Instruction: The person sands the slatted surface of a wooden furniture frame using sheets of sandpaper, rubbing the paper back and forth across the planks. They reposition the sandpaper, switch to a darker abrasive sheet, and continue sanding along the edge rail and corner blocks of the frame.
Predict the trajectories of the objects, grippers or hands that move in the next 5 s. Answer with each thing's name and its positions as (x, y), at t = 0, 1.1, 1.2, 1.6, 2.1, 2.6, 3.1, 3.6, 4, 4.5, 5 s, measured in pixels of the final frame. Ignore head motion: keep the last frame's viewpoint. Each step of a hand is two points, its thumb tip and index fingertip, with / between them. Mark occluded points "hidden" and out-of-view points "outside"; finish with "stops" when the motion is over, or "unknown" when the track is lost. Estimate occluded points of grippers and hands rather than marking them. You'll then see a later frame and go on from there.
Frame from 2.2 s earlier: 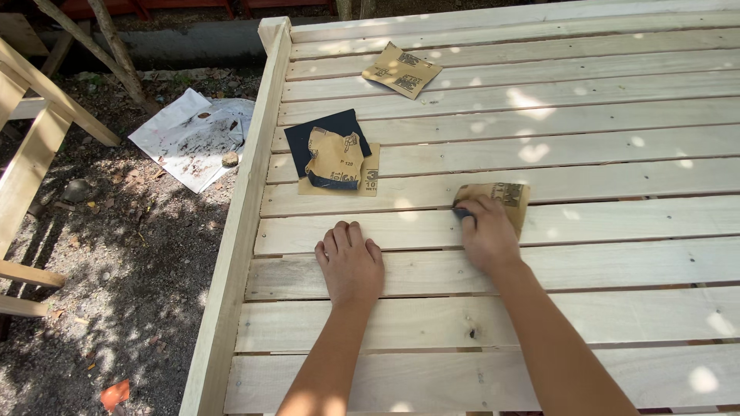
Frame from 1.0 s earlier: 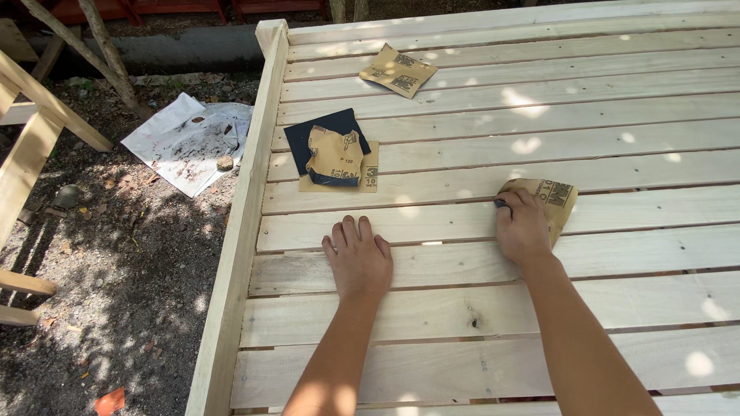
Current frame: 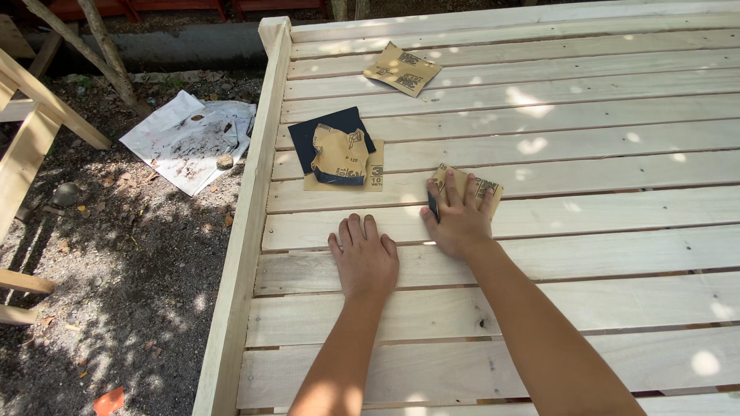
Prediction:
folded tan sandpaper sheet: (465, 201) (468, 284) (462, 248) (466, 244) (453, 192) (473, 278) (452, 180) (468, 247) (454, 180) (471, 262) (450, 177)
left hand: (384, 237)/(366, 220) (398, 254)/(379, 224) (400, 256)/(380, 225) unknown
right hand: (426, 213)/(434, 184) (418, 309)/(422, 260) (418, 269)/(428, 228) (423, 259)/(430, 219) (411, 200)/(417, 171) (430, 301)/(432, 258) (409, 187)/(418, 160) (422, 265)/(429, 227) (410, 188)/(420, 158) (425, 281)/(430, 240) (408, 187)/(418, 157)

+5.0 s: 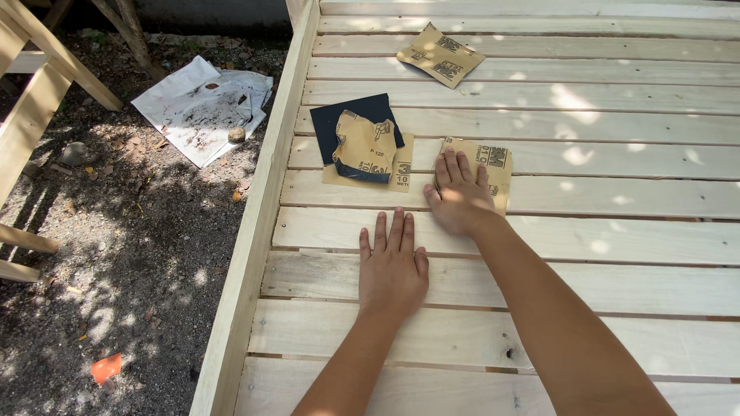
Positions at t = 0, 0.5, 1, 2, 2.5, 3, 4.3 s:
folded tan sandpaper sheet: (474, 178) (474, 274) (462, 180) (458, 177) (470, 248) (461, 189) (476, 304)
left hand: (421, 249)/(407, 214) (407, 239)/(396, 205) (406, 237)/(397, 205) (407, 236)/(395, 204) (406, 235)/(391, 201) (405, 235)/(393, 201) (404, 229)/(391, 193)
right hand: (428, 185)/(441, 153) (426, 291)/(433, 248) (415, 189)/(429, 159) (414, 185)/(426, 153) (423, 264)/(430, 223) (417, 199)/(429, 167) (426, 326)/(432, 278)

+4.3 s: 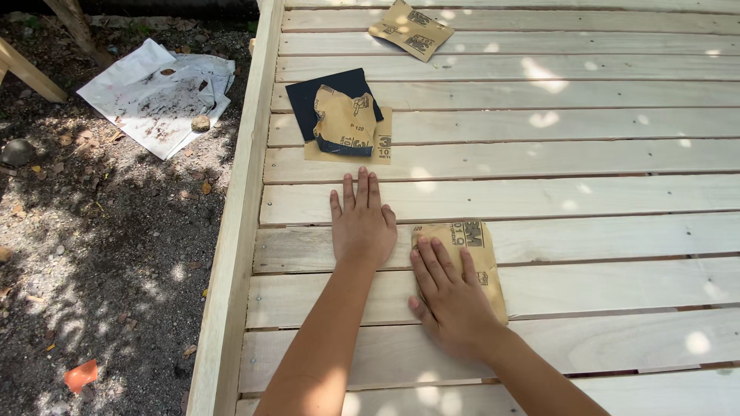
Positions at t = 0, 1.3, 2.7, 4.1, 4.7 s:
folded tan sandpaper sheet: (458, 270) (459, 200) (342, 183) (367, 182) (371, 148)
flat tan sandpaper sheet: (353, 142) (353, 142) (353, 142) (353, 142) (327, 145)
dark abrasive sheet: (308, 98) (308, 98) (308, 98) (308, 98) (291, 93)
torn crumpled sandpaper piece: (345, 120) (345, 120) (345, 120) (345, 120) (325, 94)
left hand: (385, 206)/(370, 172) (385, 217)/(370, 181) (360, 223)/(335, 172) (406, 194)/(389, 163) (408, 153)/(397, 127)
right hand: (412, 295)/(415, 250) (415, 216)/(422, 180) (417, 208)/(421, 190) (420, 203)/(433, 174) (425, 205)/(436, 179)

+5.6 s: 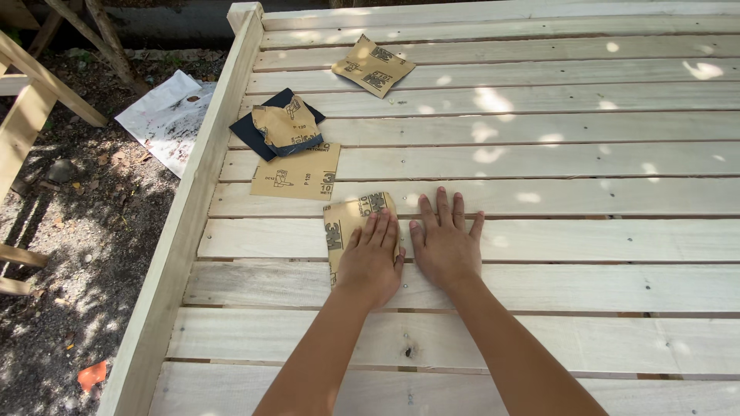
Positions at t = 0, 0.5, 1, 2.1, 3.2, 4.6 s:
folded tan sandpaper sheet: (362, 237) (368, 221) (367, 225) (367, 211) (370, 205) (351, 284)
left hand: (402, 249)/(391, 215) (408, 229)/(400, 199) (405, 235)/(401, 207) (400, 221)/(398, 194) (405, 216)/(399, 186) (386, 319)/(380, 280)
right hand: (414, 224)/(425, 195) (415, 221)/(423, 194) (416, 219)/(433, 191) (418, 197)/(424, 170) (422, 186)/(434, 159) (416, 248)/(429, 217)

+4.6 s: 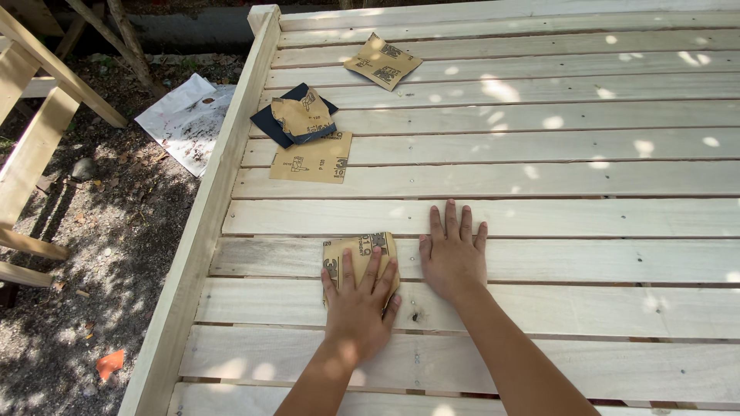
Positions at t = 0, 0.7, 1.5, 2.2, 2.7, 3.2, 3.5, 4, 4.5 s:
folded tan sandpaper sheet: (361, 269) (336, 252) (329, 204) (294, 196) (276, 249) (292, 241) (294, 196) (291, 234) (293, 242)
left hand: (394, 302)/(388, 267) (368, 277)/(361, 244) (364, 220)/(359, 191) (330, 207)/(324, 182) (304, 264)/(301, 236) (311, 268)/(310, 237) (317, 208)/(311, 182) (314, 255)/(310, 227) (316, 265)/(307, 234)
right hand: (423, 236)/(435, 207) (391, 236)/(405, 206) (379, 230)/(393, 201) (370, 226)/(387, 195) (344, 232)/(358, 203) (334, 230)/(347, 200) stops

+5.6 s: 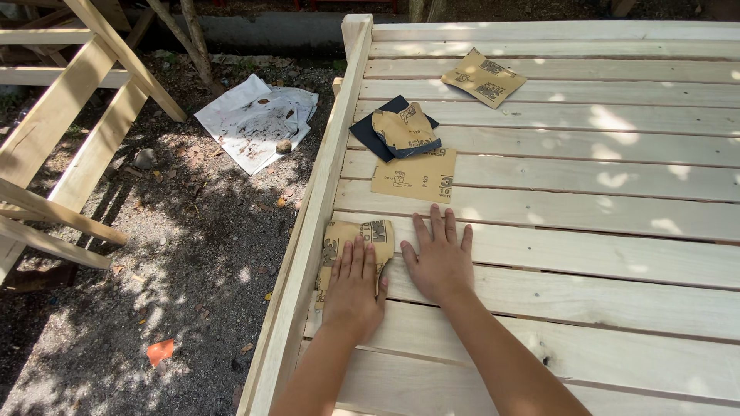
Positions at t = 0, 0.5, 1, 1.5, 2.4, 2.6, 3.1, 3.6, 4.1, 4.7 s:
folded tan sandpaper sheet: (355, 260) (357, 253) (363, 235) (370, 218) (362, 262) (353, 212) (351, 230) (352, 248) (352, 269) (352, 262)
left hand: (383, 275)/(366, 242) (385, 274)/(378, 241) (390, 252)/(389, 224) (402, 225)/(390, 199) (388, 281)/(392, 245) (379, 226)/(377, 201) (377, 241)/(372, 213) (380, 268)/(376, 236) (378, 295)/(376, 260) (376, 287)/(375, 253)
right hand: (404, 244)/(418, 214) (405, 240)/(420, 212) (420, 243)/(431, 216) (442, 251)/(457, 223) (439, 254)/(456, 224) (440, 253)/(457, 222) (441, 253)/(458, 223) (431, 249)/(445, 217) (425, 244)/(442, 212) (426, 244)/(442, 212)

